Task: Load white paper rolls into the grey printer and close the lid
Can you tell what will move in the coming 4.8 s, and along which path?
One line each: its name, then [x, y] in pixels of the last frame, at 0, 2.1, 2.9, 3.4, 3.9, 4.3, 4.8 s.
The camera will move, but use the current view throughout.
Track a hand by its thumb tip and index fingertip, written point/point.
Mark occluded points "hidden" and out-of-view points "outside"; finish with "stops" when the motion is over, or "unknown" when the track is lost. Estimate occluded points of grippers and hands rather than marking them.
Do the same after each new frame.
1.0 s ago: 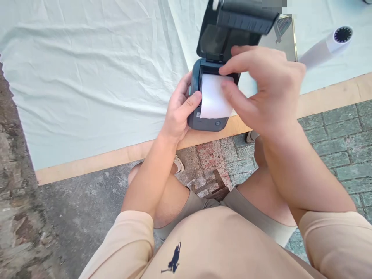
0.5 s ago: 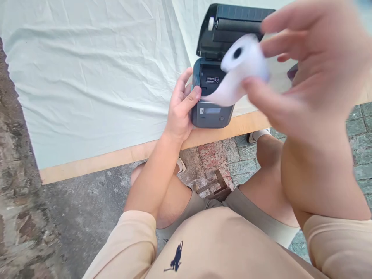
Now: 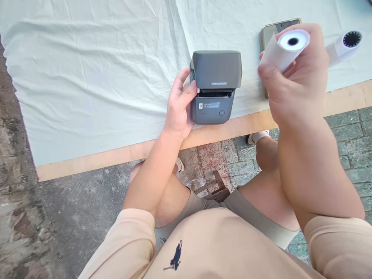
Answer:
grey portable printer: [214, 88] [212, 79] [216, 84] [217, 89] [217, 89] [218, 85] [222, 93]
white paper roll with small core: [284, 51] [257, 70] stops
white paper roll with large black core: [342, 47] hidden hidden [239, 71] [219, 87] [217, 94] [219, 115]
left hand: [193, 82]/[194, 71] [189, 75]/[202, 74] [191, 79]/[202, 73] [199, 82]/[205, 69] [199, 83]/[204, 71] [211, 98]/[205, 71] [214, 110]/[209, 73]

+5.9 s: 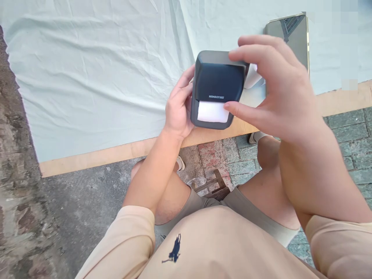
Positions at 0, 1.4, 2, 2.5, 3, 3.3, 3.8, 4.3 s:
grey portable printer: [218, 88] [216, 79] [217, 78] [219, 78] [219, 80] [223, 89] [222, 88] [223, 83]
white paper roll with small core: [253, 76] [253, 76] [253, 76] [253, 76] [292, 32] [240, 62] [229, 81] [223, 88]
white paper roll with large black core: [213, 112] hidden hidden hidden [344, 54] stops
left hand: [193, 81]/[202, 65] [197, 76]/[210, 73] [198, 73]/[211, 71] [200, 72]/[212, 72] [200, 73]/[212, 70] [208, 78]/[212, 65] [211, 82]/[215, 67] [216, 88]/[214, 68]

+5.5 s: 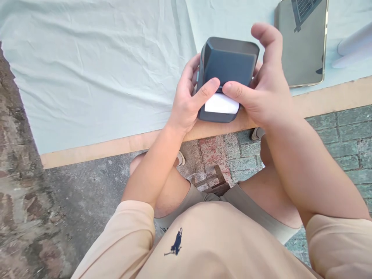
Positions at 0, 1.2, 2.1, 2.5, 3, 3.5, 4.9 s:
grey portable printer: [227, 79] [226, 78] [212, 66] [208, 66] [223, 48] [221, 57] [205, 54]
white paper roll with small core: [221, 103] [220, 105] [215, 96] [209, 92] [223, 63] [222, 70] [265, 28]
left hand: [217, 80]/[211, 58] [215, 85]/[208, 55] [177, 58]/[209, 55] [177, 64]/[198, 60] [192, 54]/[214, 53] [198, 59]/[215, 54] [174, 48]/[211, 46]

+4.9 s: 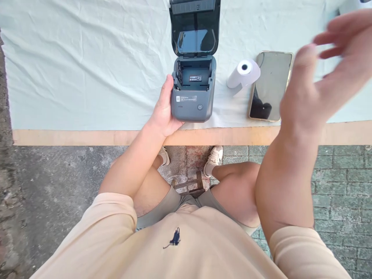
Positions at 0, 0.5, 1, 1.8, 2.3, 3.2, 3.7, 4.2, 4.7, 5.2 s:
grey portable printer: [194, 81] [196, 84] [198, 85] [196, 89] [193, 83] [197, 90] [194, 93] [190, 88] [199, 89] [197, 93]
white paper roll with large black core: hidden [355, 76] [242, 38] [195, 78] [194, 89] [197, 111] [190, 117] [187, 111] [199, 94] [232, 56]
left hand: [169, 71]/[200, 77] [170, 70]/[203, 77] [175, 76]/[202, 83] [172, 79]/[196, 81] [169, 78]/[195, 85] [193, 111]/[191, 84] [177, 86]/[189, 80] [168, 86]/[185, 88] [188, 93]/[197, 83] [186, 91]/[195, 85]
right hand: [305, 54]/[316, 34] [333, 78]/outside [244, 56]/[231, 23] [212, 86]/[215, 89] [206, 99]/[202, 97] [210, 80]/[214, 53] [186, 102]/[195, 59] [200, 107]/[196, 60] [205, 89]/[198, 78] [219, 83]/[217, 57]

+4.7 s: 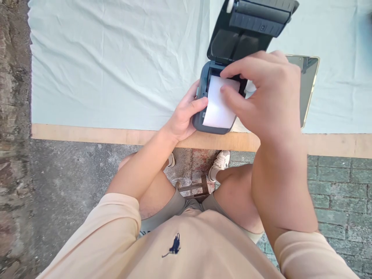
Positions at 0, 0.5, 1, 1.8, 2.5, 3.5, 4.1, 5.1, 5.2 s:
grey portable printer: [220, 90] [217, 94] [216, 86] [212, 85] [212, 84] [213, 83] [217, 93] [220, 97] [217, 95]
white paper roll with small core: [264, 78] [264, 78] [264, 78] [264, 78] [336, 37] [211, 92] [216, 111] [215, 120] [212, 117]
white paper roll with large black core: [223, 95] [270, 54] [257, 85] [244, 113] stops
left hand: [209, 94]/[217, 83] [206, 91]/[215, 85] [196, 86]/[213, 86] [190, 84]/[210, 85] [193, 87]/[209, 87] [201, 92]/[207, 88] [212, 103]/[211, 91] [194, 83]/[212, 88] [194, 85]/[209, 90]
right hand: [227, 90]/[222, 78] [246, 84]/[248, 56] unknown

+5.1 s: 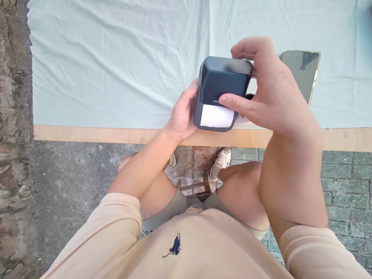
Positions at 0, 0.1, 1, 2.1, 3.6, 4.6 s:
grey portable printer: [221, 93] [219, 91] [223, 88] [219, 84] stops
white paper roll with small core: [217, 116] [214, 113] [223, 95] [287, 55] hidden hidden
white paper roll with large black core: [246, 109] [246, 109] [246, 109] [246, 109] hidden [218, 94]
left hand: [196, 80]/[214, 85] [196, 82]/[210, 87] [203, 86]/[220, 79] [198, 76]/[215, 83] [198, 79]/[217, 84] [216, 104]/[213, 83]
right hand: [221, 102]/[228, 56] [225, 105]/[230, 56] [233, 82]/[229, 79] [269, 74]/[284, 51] unknown

